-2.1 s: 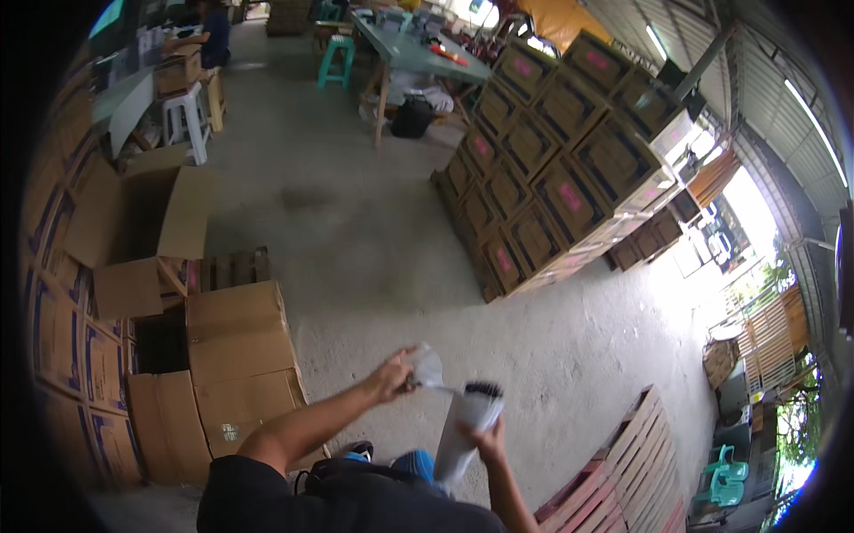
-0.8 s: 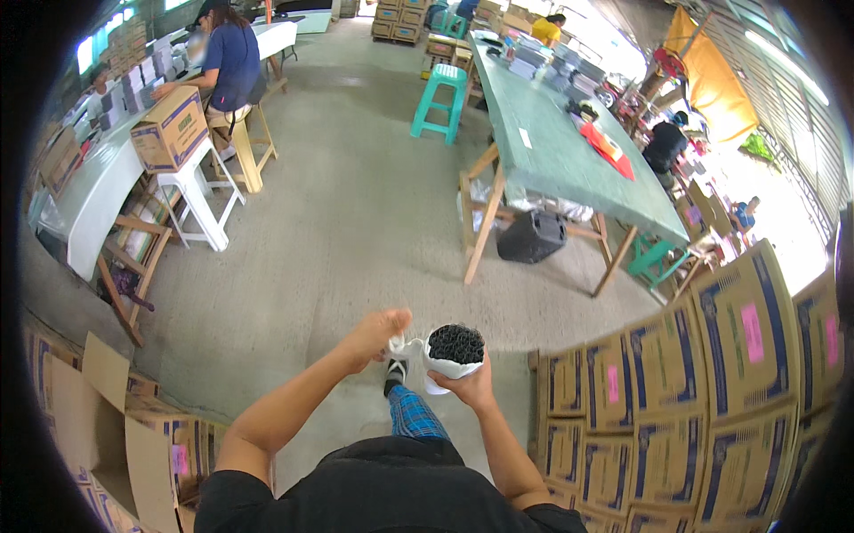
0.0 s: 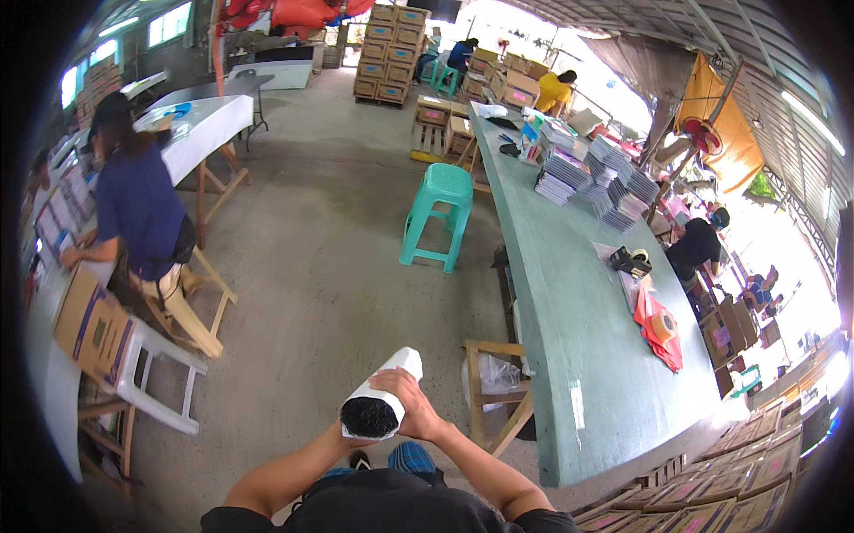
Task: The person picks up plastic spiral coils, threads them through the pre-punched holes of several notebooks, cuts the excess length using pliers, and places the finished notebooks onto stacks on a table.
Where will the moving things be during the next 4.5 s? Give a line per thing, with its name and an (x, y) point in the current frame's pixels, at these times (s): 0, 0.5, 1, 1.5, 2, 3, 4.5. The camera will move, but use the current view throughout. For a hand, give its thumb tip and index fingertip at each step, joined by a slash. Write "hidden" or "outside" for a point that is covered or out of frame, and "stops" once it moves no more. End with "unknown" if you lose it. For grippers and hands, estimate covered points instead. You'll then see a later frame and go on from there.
white paper wrapper: (388, 384) (380, 182) (412, 130) (451, 105) (483, 109) (502, 101) (492, 98)
bundle of black spiral coils: (368, 416) (374, 226) (420, 166) (447, 135) (463, 117) (486, 102) hidden
left hand: (382, 411)/(391, 398) (373, 177)/(368, 185) (387, 100)/(383, 108) (434, 103)/(438, 101) (464, 101)/(467, 100) (494, 92)/(492, 95) (500, 87)/(502, 92)
right hand: (378, 421)/(373, 387) (392, 183)/(391, 196) (416, 125)/(410, 135) (454, 106)/(450, 112) (484, 110)/(481, 116) (503, 98)/(501, 102) (483, 98)/(493, 106)

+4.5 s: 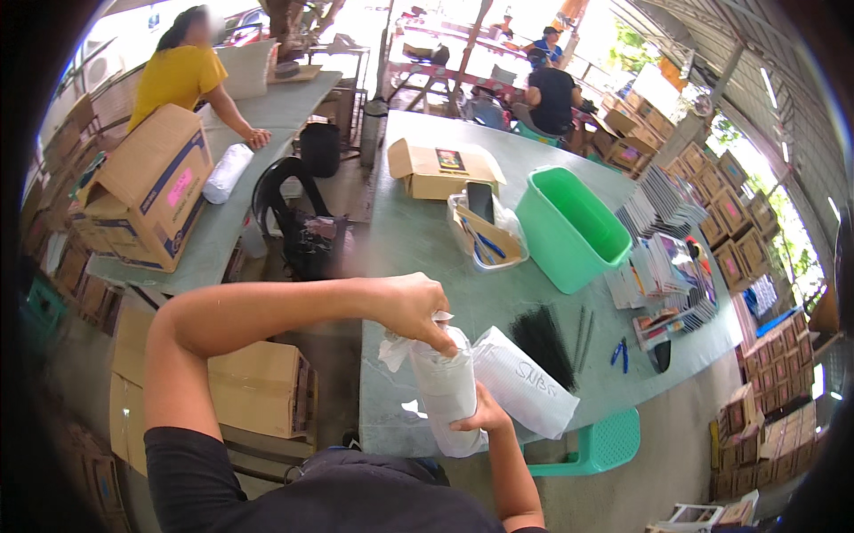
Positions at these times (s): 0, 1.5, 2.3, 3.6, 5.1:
white paper wrapper: (446, 386) (474, 275) (504, 288) (503, 280) (678, 473)
bundle of black spiral coils: hidden (454, 444) (560, 444) (491, 354) (522, 379)
white wrapped package with handwriting: (526, 381) (526, 381) (489, 400) (469, 396) (469, 396)
left hand: (450, 353)/(428, 332) (425, 270)/(416, 280) (453, 402)/(493, 373) (480, 301)/(465, 283) (689, 492)/(700, 471)
right hand: (452, 429)/(441, 374) (483, 443)/(443, 451) (584, 453)/(526, 455) (486, 404)/(506, 364) (679, 468)/(676, 468)

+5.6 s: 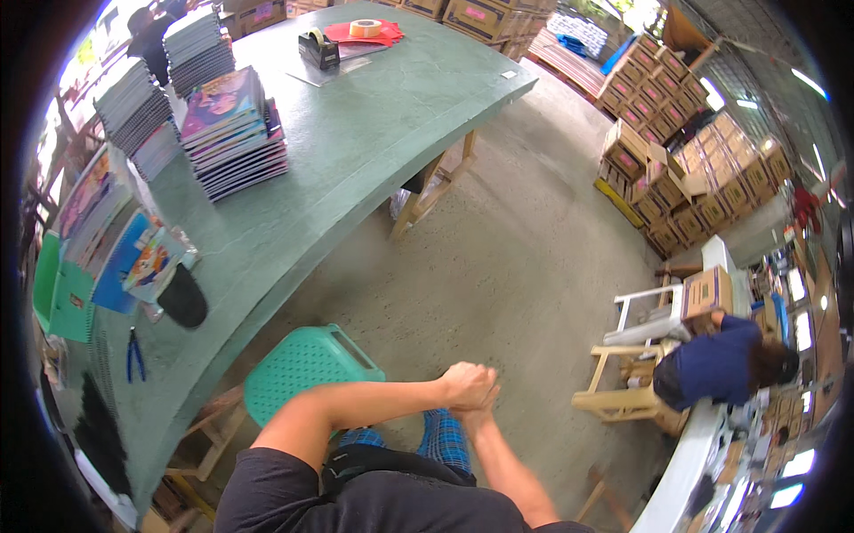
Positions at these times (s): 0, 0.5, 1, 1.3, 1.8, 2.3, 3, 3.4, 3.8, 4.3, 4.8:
white paper wrapper: (436, 334) (484, 248) (454, 205) (428, 197) (442, 227) (424, 193) hidden hidden hidden hidden hidden
clear plastic bag: (403, 203) (403, 203) (403, 203) (403, 203) (405, 213) (423, 205) (433, 206) (433, 206) (433, 206) hidden hidden
left hand: (494, 392)/(485, 377) (488, 227)/(486, 237) (457, 190)/(439, 184) (427, 184)/(419, 186) (442, 215)/(433, 220) (416, 187)/(421, 189) (462, 208)/(455, 201) (428, 306)/(409, 309) (271, 346)/(256, 358) (178, 364)/(167, 364) (178, 371)/(162, 371)
right hand: (487, 366)/(471, 363) (500, 236)/(496, 246) (502, 200)/(499, 199) (461, 183)/(457, 182) (424, 190)/(428, 179) (452, 177)/(449, 167) (484, 186)/(479, 183) (543, 108)/(530, 102) (566, 49)/(560, 67) (303, 149)/(305, 166) (263, 268)/(255, 250)

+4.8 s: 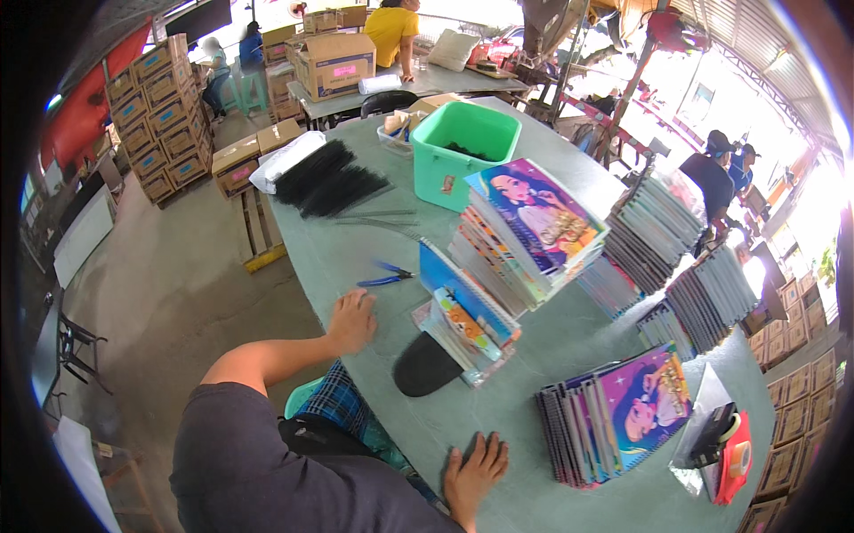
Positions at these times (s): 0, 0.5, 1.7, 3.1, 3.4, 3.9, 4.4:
blue-handled pliers: (388, 274) (388, 274) (388, 274) (395, 276) (399, 261) (421, 248) (426, 265)
black rubber pad: (426, 365) (426, 365) (439, 386) (395, 334) stops
blue spiral notebook: (467, 289) (467, 289) (467, 289) (492, 302) (484, 296) (481, 299) (481, 291)
single black spiral coil: (394, 231) (394, 231) hidden (457, 245) (450, 240) (445, 240) (444, 234)
left hand: (371, 318)/(373, 297) (382, 359)/(392, 350) (444, 385)/(453, 362) (392, 291)/(415, 267) (389, 274)/(403, 259) (410, 260)/(426, 241) (418, 278)/(419, 263)
right hand: (456, 450)/(481, 437) (467, 463)/(495, 451) (487, 433)/(502, 422) (468, 263)/(480, 257) (455, 259)/(469, 257) (455, 265)/(465, 259) (479, 292)/(499, 276)

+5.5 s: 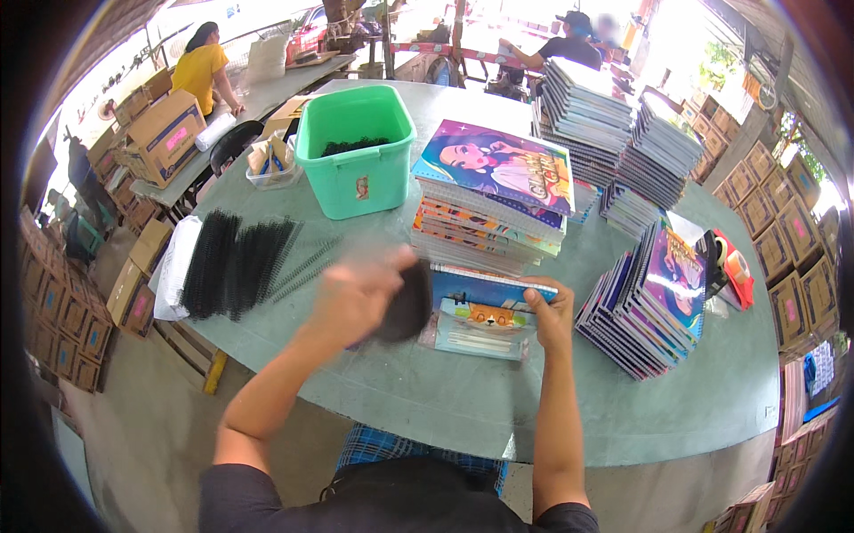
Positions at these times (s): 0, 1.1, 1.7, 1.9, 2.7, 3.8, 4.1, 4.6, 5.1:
black rubber pad: (404, 302) (438, 268) (438, 348) (445, 343) (415, 372) (415, 372) (415, 372) (420, 382) (449, 297)
blue spiral notebook: (491, 290) (493, 289) (470, 287) (474, 283) (469, 288) (466, 287) (468, 288) (466, 282) (482, 289)
single black spiral coil: (460, 268) (476, 268) (439, 267) (442, 260) (454, 278) (458, 270) (458, 273) (439, 258) (481, 273)
left hand: (396, 288)/(411, 263) (409, 274)/(433, 234) (427, 315)/(453, 286) (431, 335)/(453, 308) (444, 288)/(454, 267) (448, 276)/(447, 265) (448, 277)/(445, 265) (431, 346)/(420, 325) (433, 284)/(450, 254)
right hand: (522, 293)/(519, 282) (519, 290)/(518, 284) (516, 291)/(513, 288) (518, 292)/(515, 288) (471, 292)/(472, 273) (469, 281)/(476, 269) (470, 287)/(477, 275) (474, 279)/(481, 267) (508, 287)/(504, 275)

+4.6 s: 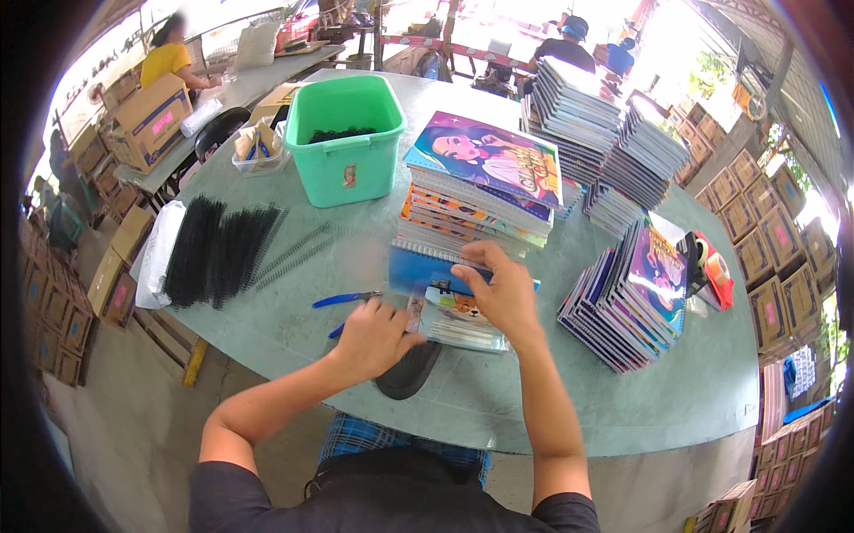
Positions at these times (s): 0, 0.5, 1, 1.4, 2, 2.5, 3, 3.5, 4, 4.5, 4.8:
black rubber pad: (407, 372) (440, 284) (430, 369) (420, 362) (420, 362) (420, 362) (422, 369) (417, 267) (428, 259) (450, 269) (462, 277)
blue spiral notebook: (451, 273) (472, 281) (451, 280) (449, 280) (448, 283) (443, 279) (443, 273) (461, 279) (468, 285) (480, 287) (485, 286)
single black spiral coil: (427, 248) (472, 263) (431, 259) (446, 263) (445, 268) (440, 266) (421, 252) (459, 262) (466, 271) (363, 230) (372, 232)
left hand: (417, 336)/(407, 314) (423, 272)/(441, 242) (434, 347)/(433, 329) (430, 276)/(425, 259) (447, 265)/(437, 263) (432, 278)/(430, 258) (422, 362)/(420, 333) (417, 291)/(420, 249) (425, 285)/(443, 259) (437, 271)/(454, 245) (439, 270)/(451, 241)
right hand: (462, 269)/(470, 258) (496, 278)/(492, 266) (468, 274)/(466, 259) (469, 278)/(462, 266) (470, 288)/(465, 274) (465, 279)/(460, 271) (460, 271)/(465, 261) (480, 277)/(486, 265) (489, 285)/(488, 278) (495, 282)/(490, 274) (499, 280)/(489, 272)

